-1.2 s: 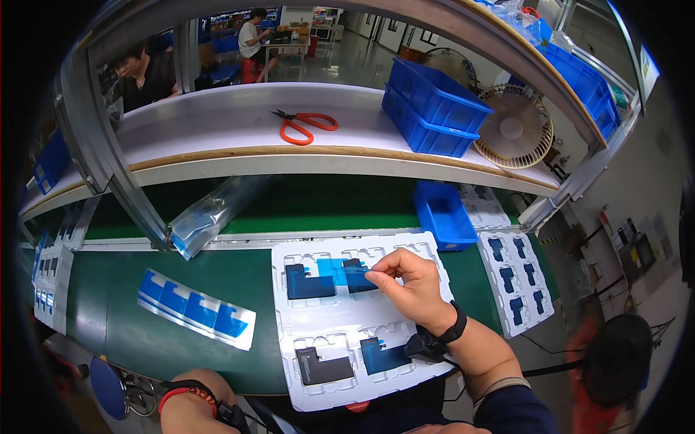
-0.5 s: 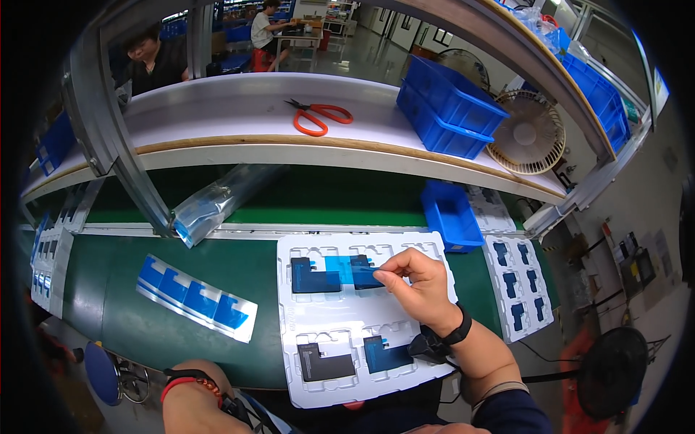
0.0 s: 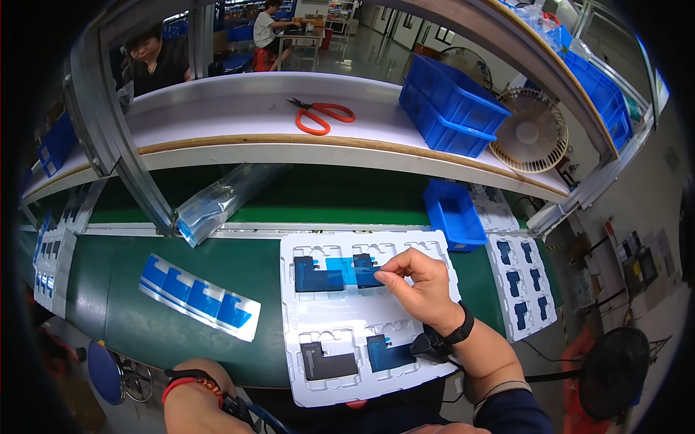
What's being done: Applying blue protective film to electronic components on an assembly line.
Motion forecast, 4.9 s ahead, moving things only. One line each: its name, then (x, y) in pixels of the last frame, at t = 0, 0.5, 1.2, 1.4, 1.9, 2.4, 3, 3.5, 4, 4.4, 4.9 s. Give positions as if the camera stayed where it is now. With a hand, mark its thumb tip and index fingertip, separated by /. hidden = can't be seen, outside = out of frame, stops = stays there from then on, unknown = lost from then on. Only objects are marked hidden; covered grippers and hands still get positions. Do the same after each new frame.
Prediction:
blue protective film piece: hidden hidden (374, 265) (347, 328) (302, 366) (302, 365) (305, 365) (307, 364) (317, 364) (338, 366) (405, 386)
curled clear backing sheet with blue films: (267, 419) (276, 413) (294, 406) (235, 295) (217, 232) (224, 229) (223, 227) (231, 227) (238, 227) (253, 229) (254, 232)
white plastic tray with six components: (372, 316) (372, 316) (372, 316) (372, 316) (372, 316) (372, 316) (372, 316) (372, 316) (372, 316) (381, 311) (419, 309)
left hand: outside outside outside (227, 370)/(254, 360) (211, 245)/(228, 231) (226, 247)/(243, 235) (231, 248)/(248, 236) unknown

